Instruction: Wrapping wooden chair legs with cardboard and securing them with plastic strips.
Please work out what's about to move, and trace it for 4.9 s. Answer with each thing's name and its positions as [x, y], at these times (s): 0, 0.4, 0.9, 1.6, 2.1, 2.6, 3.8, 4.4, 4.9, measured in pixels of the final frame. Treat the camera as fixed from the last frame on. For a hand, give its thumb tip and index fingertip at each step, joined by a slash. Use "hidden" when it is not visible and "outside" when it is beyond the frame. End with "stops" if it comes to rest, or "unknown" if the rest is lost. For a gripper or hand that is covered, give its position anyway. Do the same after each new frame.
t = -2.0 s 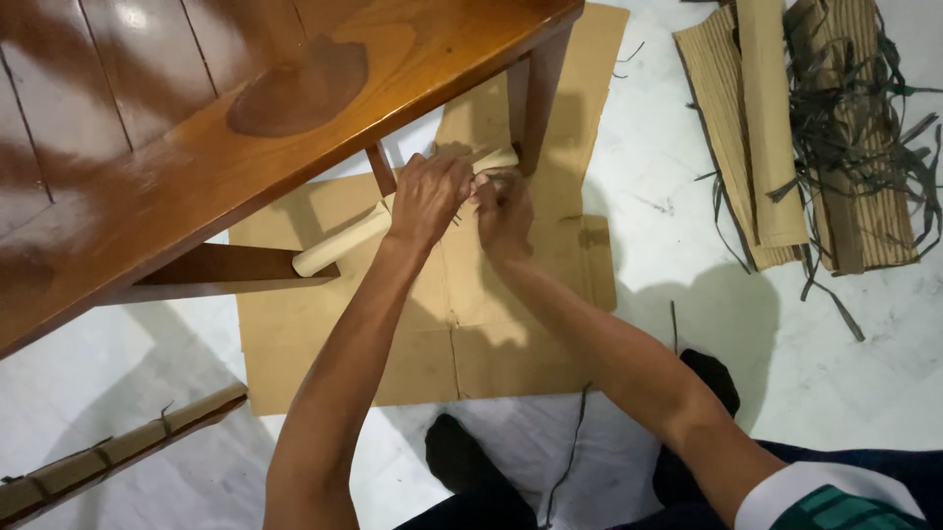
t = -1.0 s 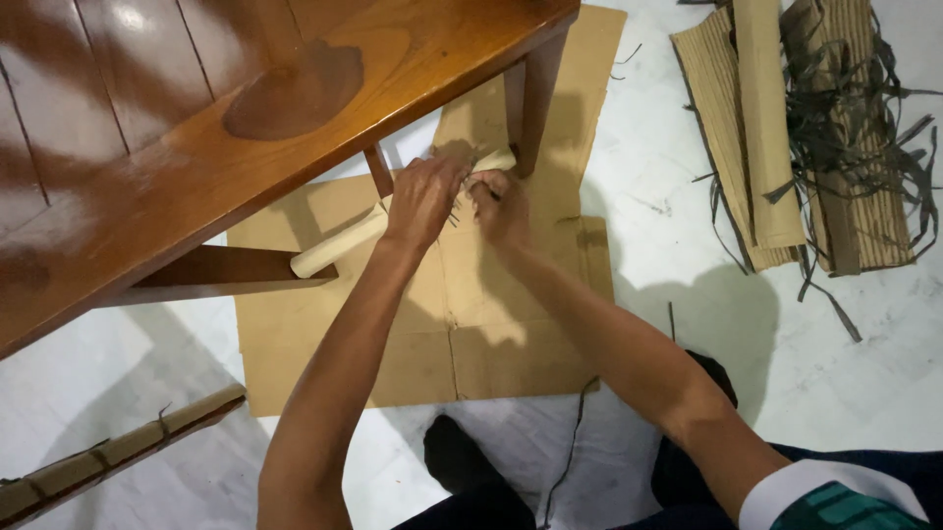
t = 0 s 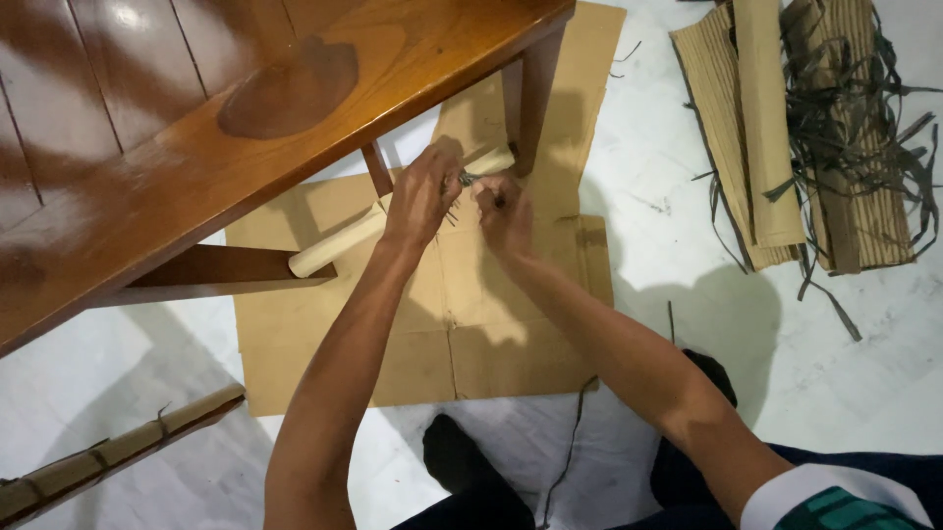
rolled cardboard tube: [766, 115] [766, 115] [766, 115] [772, 95] [676, 134] [663, 156] stops
wide corrugated cardboard sheet: [855, 140] [855, 140] [855, 140] [855, 140] [855, 140] [853, 167] [865, 162] stops
dark plastic strip: [467, 178] [468, 180] [477, 187] [464, 201] stops
dark plastic strip: hidden hidden hidden hidden hidden hidden [539, 184] [488, 252] [500, 198]
left hand: [458, 176]/[454, 173] [458, 172]/[454, 171] [454, 183]/[459, 153] [522, 222]/[536, 213] [520, 219]/[536, 210] [515, 217]/[526, 206] [444, 145]/[447, 147] [479, 149]/[474, 151] [477, 134]/[477, 135]
right hand: [479, 180]/[477, 188] [485, 188]/[483, 195] [501, 208]/[504, 210] [724, 179]/[796, 127] [676, 161]/[698, 142] [815, 86]/[834, 114] [557, 202]/[554, 216] [493, 179]/[497, 183] [506, 200]/[497, 212]

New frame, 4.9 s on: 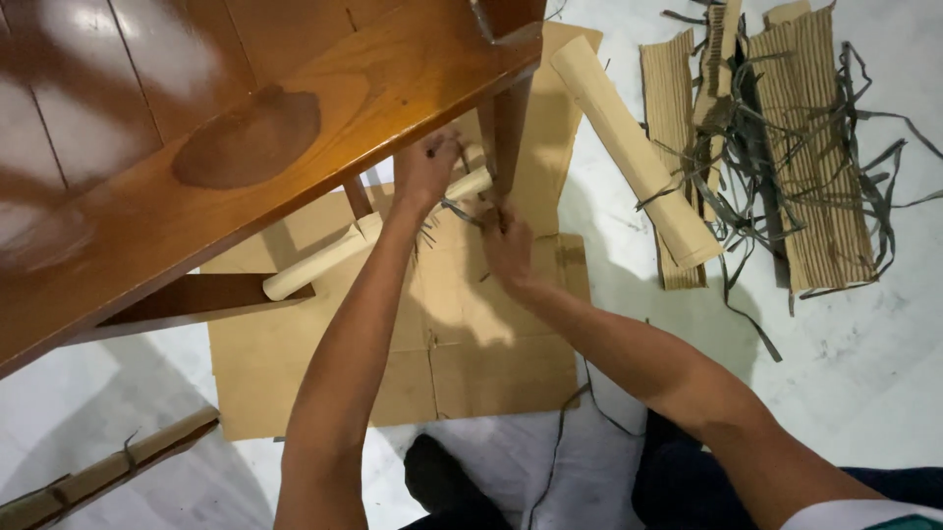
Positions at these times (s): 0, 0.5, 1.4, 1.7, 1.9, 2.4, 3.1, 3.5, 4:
dark plastic strip: [482, 206] [465, 177] [452, 175] [461, 183] [458, 187] [461, 192] [465, 205] [465, 195] [475, 209]
left hand: [459, 145]/[458, 146] [463, 171]/[451, 167] [459, 174]/[454, 175] [461, 195]/[452, 187] [456, 200]/[449, 193] [463, 200]/[450, 197] [449, 176]/[445, 184] [454, 161]/[449, 170] [457, 160]/[463, 169]
right hand: [487, 208]/[478, 220] [473, 183]/[462, 199] [472, 201]/[453, 217] [479, 217]/[468, 225] [469, 219]/[465, 228] [464, 212]/[458, 226] [467, 216]/[471, 218] [493, 222]/[487, 227] [498, 254]/[490, 253]

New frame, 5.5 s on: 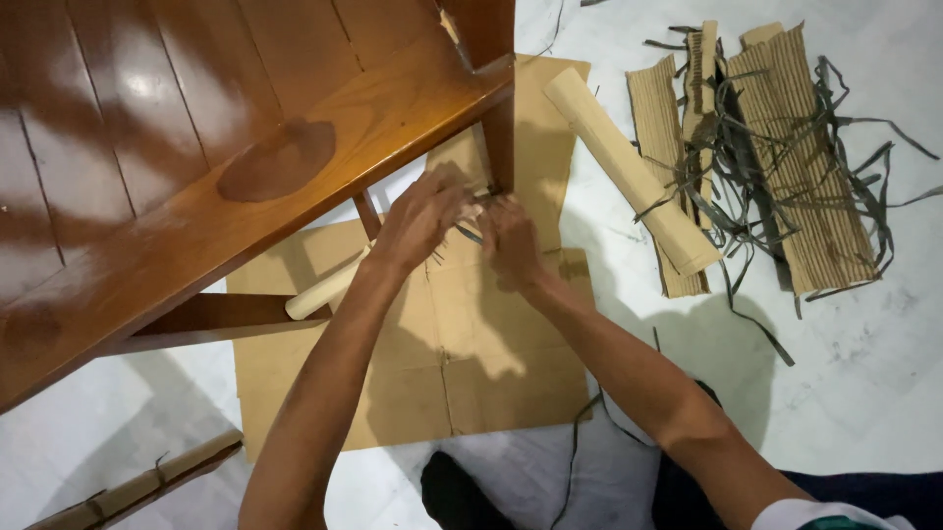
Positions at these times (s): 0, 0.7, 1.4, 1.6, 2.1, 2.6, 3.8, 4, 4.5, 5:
dark plastic strip: [480, 199] [476, 212] [474, 210] [472, 216] [471, 212] [472, 199] [486, 212] [484, 208] stops
left hand: [472, 208]/[467, 192] [473, 216]/[465, 211] [461, 186]/[466, 199] [442, 182]/[442, 188] [453, 174]/[449, 187] [468, 199]/[468, 192] [475, 220]/[470, 212] [475, 216]/[473, 210] stops
right hand: [480, 209]/[477, 223] [480, 215]/[485, 222] [486, 224]/[487, 228] [490, 248]/[491, 248] [494, 251]/[490, 249] [481, 229]/[481, 231] [490, 220]/[488, 223] [480, 224]/[478, 226] [475, 220]/[478, 222] [475, 207]/[478, 215]

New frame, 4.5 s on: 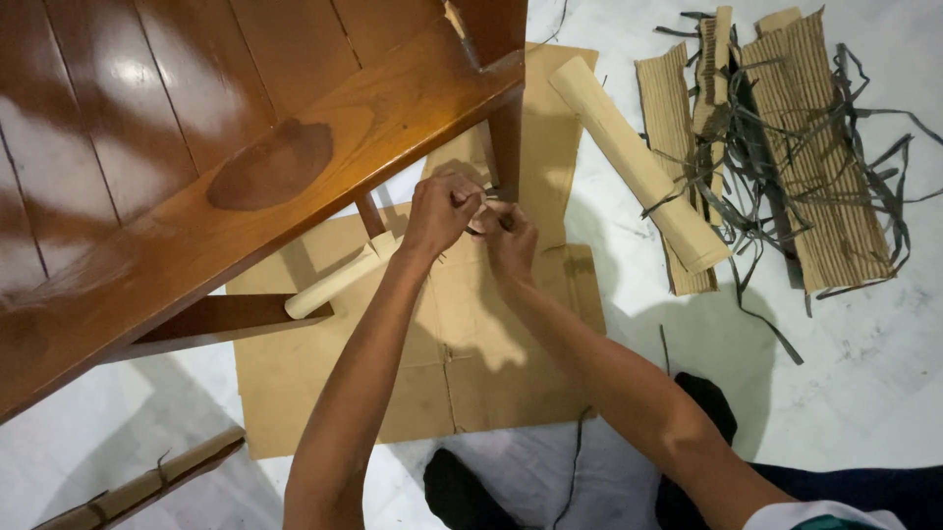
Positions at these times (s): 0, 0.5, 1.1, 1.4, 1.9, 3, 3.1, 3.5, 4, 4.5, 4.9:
dark plastic strip: [489, 194] [491, 192] [487, 194] [483, 199] [478, 208] [478, 201] [477, 202] [477, 201] [475, 216] stops
left hand: [480, 199]/[480, 195] [478, 200]/[481, 193] [474, 200]/[481, 191] [473, 199]/[480, 196] [472, 200]/[483, 194] [470, 205]/[465, 201] [470, 206]/[464, 200] [469, 205]/[468, 197] [467, 196]/[463, 195] [465, 194]/[459, 194] [473, 197]/[472, 189]
right hand: [480, 210]/[484, 211] [480, 197]/[483, 204] [484, 207]/[491, 199] [486, 210]/[490, 200] [484, 203]/[490, 208] [485, 211]/[483, 220] [481, 211]/[482, 223] [473, 213]/[472, 224] [494, 230]/[488, 238] stops

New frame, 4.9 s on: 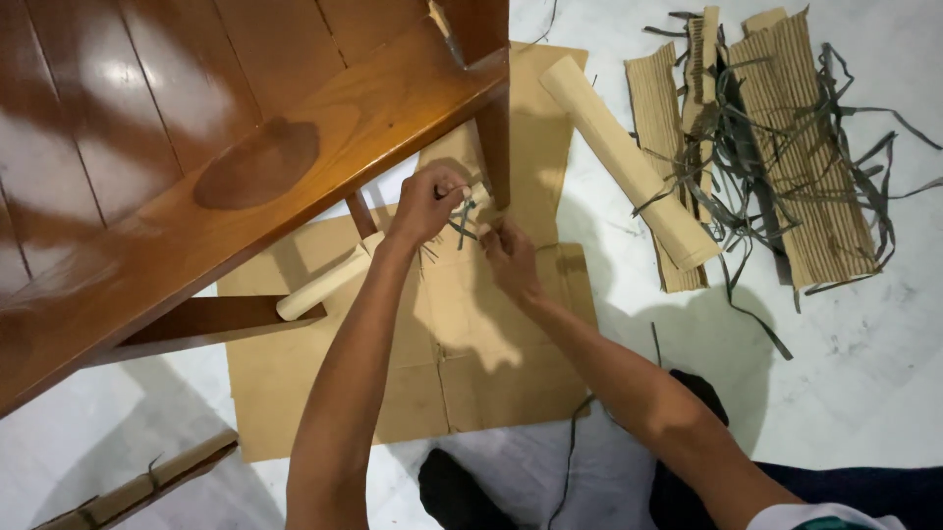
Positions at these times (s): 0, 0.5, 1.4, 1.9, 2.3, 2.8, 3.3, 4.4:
dark plastic strip: [467, 209] [468, 199] [460, 194] [461, 192] [462, 177] stops
dark plastic strip: hidden hidden hidden hidden hidden hidden [701, 187] [411, 276]
left hand: [465, 192]/[464, 185] [468, 189]/[470, 181] [450, 198]/[457, 200] [453, 188]/[454, 191] [448, 204]/[449, 175] [436, 277]/[444, 257] [411, 288]/[417, 272] [378, 229]/[371, 238]
right hand: [487, 232]/[484, 239] [470, 219]/[471, 232] [474, 197]/[482, 199] [488, 205]/[489, 201] [603, 226]/[595, 217] [683, 193]/[695, 189] [715, 194]/[712, 177] [400, 247]/[406, 239]

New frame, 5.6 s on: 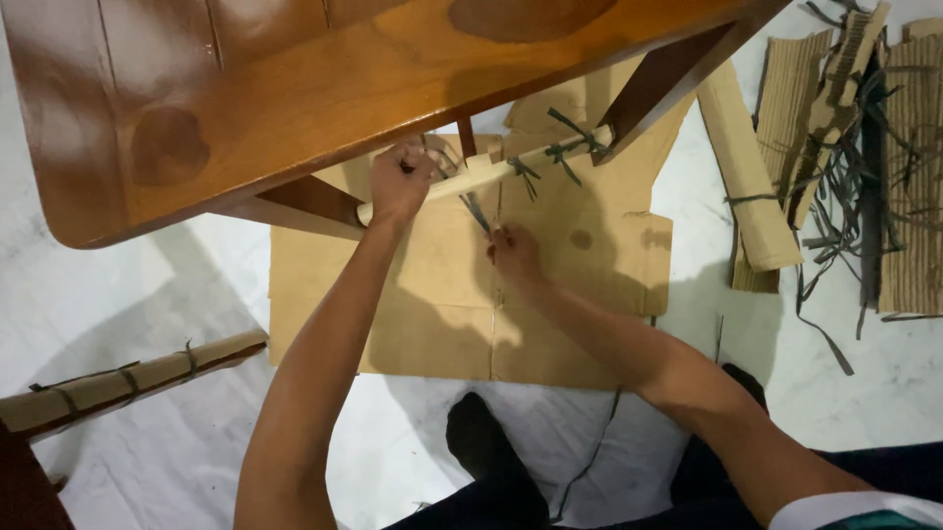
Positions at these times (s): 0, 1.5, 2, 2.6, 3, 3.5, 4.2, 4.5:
dark plastic strip: [473, 209] [448, 183] [453, 194] [450, 182] [453, 166] [453, 183] [454, 197] [448, 198]
left hand: [425, 156]/[423, 169] [437, 156]/[432, 167] [429, 146]/[427, 160] [446, 181]/[444, 184] [453, 175]/[452, 179] [449, 168]/[443, 173] [445, 166]/[438, 174] [443, 204]/[437, 215]
right hand: [496, 232]/[490, 241] [449, 212]/[458, 188] [462, 215]/[456, 226] [460, 167]/[461, 187] [440, 111]/[443, 139] [496, 220]/[488, 185] [465, 239]/[457, 239] [450, 235]/[449, 233]

